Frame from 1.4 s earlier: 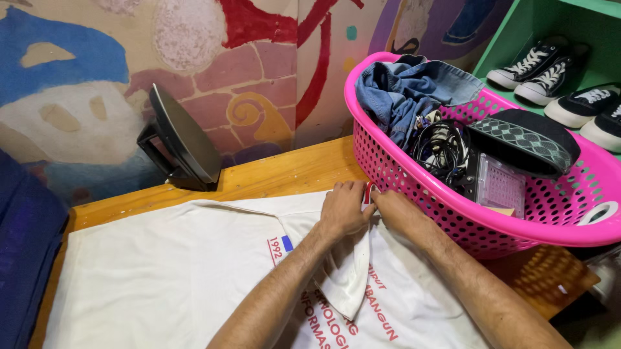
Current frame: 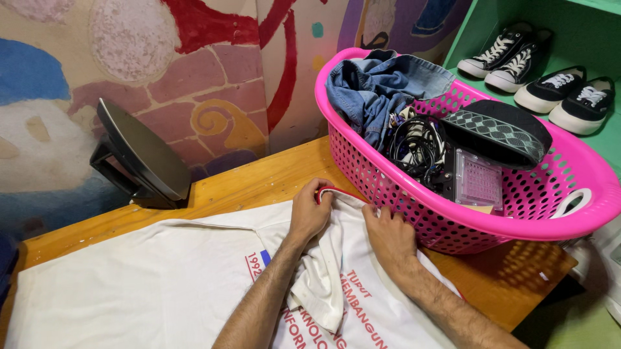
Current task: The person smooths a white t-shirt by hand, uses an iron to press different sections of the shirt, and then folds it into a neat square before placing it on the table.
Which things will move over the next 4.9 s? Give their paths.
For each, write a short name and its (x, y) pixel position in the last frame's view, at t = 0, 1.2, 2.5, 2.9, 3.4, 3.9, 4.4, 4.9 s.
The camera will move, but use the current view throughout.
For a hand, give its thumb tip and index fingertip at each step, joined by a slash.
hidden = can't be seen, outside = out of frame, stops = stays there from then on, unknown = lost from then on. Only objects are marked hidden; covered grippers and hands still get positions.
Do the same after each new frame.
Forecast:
white t-shirt with red lettering: (247, 291) (246, 313) (243, 341) (247, 337) (243, 323) (240, 322) (249, 320) (226, 324)
left hand: (328, 194)/(328, 189) (326, 194)/(317, 191) (333, 269)/(326, 260) (357, 331)/(351, 326) (300, 216)/(295, 211) (296, 214)/(292, 207) (264, 253)/(258, 227) (84, 278)/(97, 252)
right hand: (379, 220)/(376, 209) (355, 211)/(355, 198) (351, 216)/(344, 208) (367, 213)/(358, 214) (350, 198)/(349, 197) (354, 201)/(351, 192) (308, 226)/(321, 199) (211, 263)/(215, 244)

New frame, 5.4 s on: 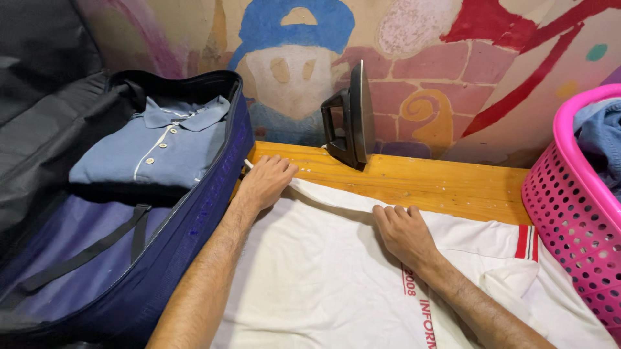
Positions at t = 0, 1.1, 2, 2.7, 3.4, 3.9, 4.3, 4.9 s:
white t-shirt with red lettering: (374, 286) (370, 320) (385, 337) (390, 339) (379, 296) (372, 264) stops
left hand: (278, 181)/(290, 171) (243, 248)/(243, 248) (350, 271)/(352, 262) (409, 260)/(408, 253) (427, 219)/(420, 205) (412, 194)/(402, 186) (438, 192)/(432, 187) (436, 189)/(427, 183)
right hand: (380, 223)/(382, 215) (398, 253)/(385, 241) (456, 295)/(462, 294) (524, 279)/(531, 278) (513, 225)/(515, 218) (516, 203)/(507, 184) (498, 190)/(501, 191) (505, 190)/(508, 187)

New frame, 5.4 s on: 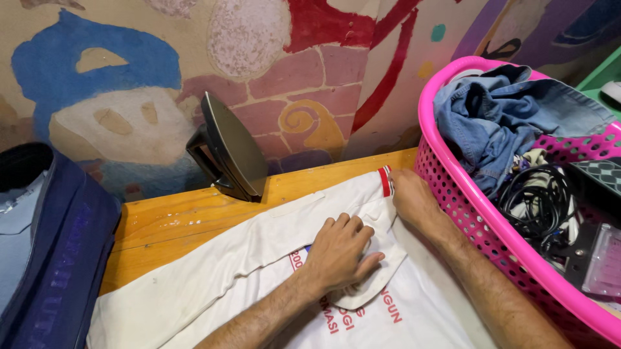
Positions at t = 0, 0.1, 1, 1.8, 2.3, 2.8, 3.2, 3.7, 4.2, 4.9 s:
white t-shirt with red lettering: (286, 289) (285, 292) (292, 298) (294, 306) (293, 314) (294, 311) (288, 300) (290, 288) (291, 290) (292, 294)
left hand: (378, 256)/(365, 235) (396, 262)/(369, 233) (422, 265)/(422, 259) (361, 298)/(365, 285) (383, 302)/(386, 289) (398, 332)/(397, 322) (366, 216)/(365, 212) (354, 188)/(345, 187) (349, 196)/(364, 189) (354, 217)/(356, 204)
right hand: (402, 185)/(393, 177) (406, 196)/(393, 187) (421, 201)/(417, 195) (419, 224)/(424, 211) (440, 217)/(436, 208) (449, 244)/(447, 238) (411, 203)/(413, 197) (401, 171)/(404, 165) (403, 184)/(400, 177) (401, 192)/(398, 185)

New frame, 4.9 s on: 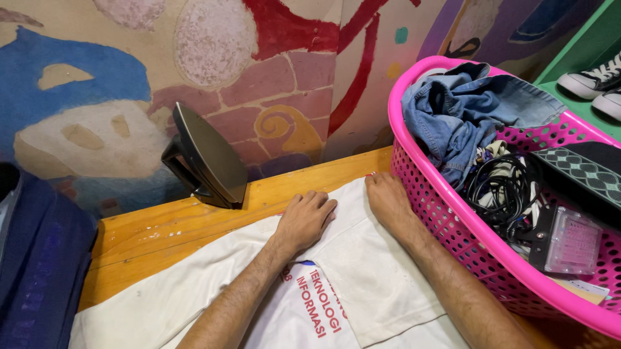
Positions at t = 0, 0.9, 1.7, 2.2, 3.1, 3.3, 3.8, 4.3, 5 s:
white t-shirt with red lettering: (277, 302) (276, 318) (277, 337) (282, 316) (275, 307) (271, 310) (276, 310) stops
left hand: (331, 218)/(332, 206) (269, 270)/(264, 257) (155, 310)/(146, 309) (190, 287)/(164, 258) (169, 271)/(131, 246) (204, 261)/(198, 236) (213, 278)/(187, 243) (224, 262)/(209, 232) (250, 257)/(237, 227)
right hand: (375, 190)/(372, 183) (342, 214)/(343, 190) (285, 252)/(289, 245) (295, 228)/(295, 200) (290, 222)/(294, 194) (269, 237)/(264, 214) (254, 257)/(257, 224) (308, 223)/(305, 207) (329, 223)/(339, 197)

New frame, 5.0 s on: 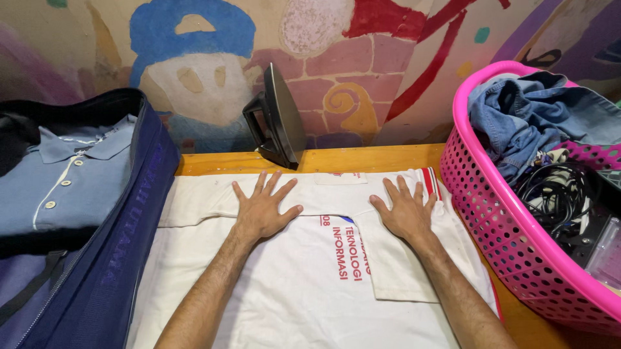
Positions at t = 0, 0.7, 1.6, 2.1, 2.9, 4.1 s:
white t-shirt with red lettering: (310, 264) (311, 268) (315, 271) (313, 263) (312, 243) (310, 243)
left hand: (299, 211)/(292, 183) (433, 279)/(427, 268) (427, 260)/(433, 253) (428, 262)/(424, 259) (387, 177)/(387, 168) (424, 228)/(430, 210)
right hand: (374, 200)/(388, 180) (447, 224)/(445, 215) (447, 227)/(444, 218) (445, 205)/(445, 202) (426, 175)/(424, 169) (440, 185)/(432, 181)

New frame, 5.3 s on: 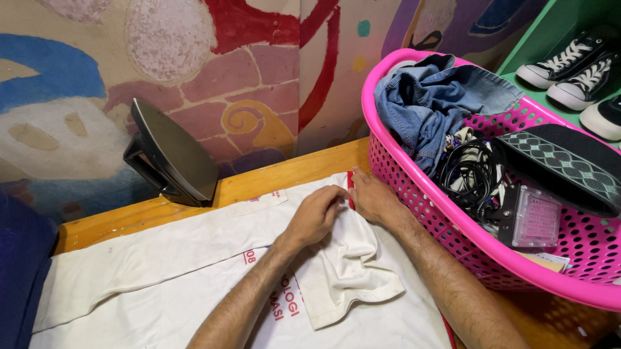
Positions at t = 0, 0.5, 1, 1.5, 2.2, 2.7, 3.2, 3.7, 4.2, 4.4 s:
white t-shirt with red lettering: (247, 291) (246, 288) (243, 283) (247, 282) (251, 283) (252, 302) (257, 320) (256, 321) (247, 301) (251, 301)
left hand: (340, 206)/(347, 197) (326, 213)/(327, 189) (336, 193)/(343, 186) (345, 191)/(351, 179) (351, 199)/(348, 172) (353, 300)/(340, 282) (326, 304)/(326, 298) (307, 284)/(301, 282) (261, 246)/(244, 215) (260, 249)/(241, 217)
right hand: (351, 190)/(358, 171) (357, 194)/(356, 171) (363, 199)/(369, 200) (374, 226)/(383, 229) (377, 251)/(391, 252) (381, 249)/(393, 246) (386, 250)/(396, 246) (376, 247)/(377, 241) (306, 211)/(307, 188) (304, 211)/(309, 183)

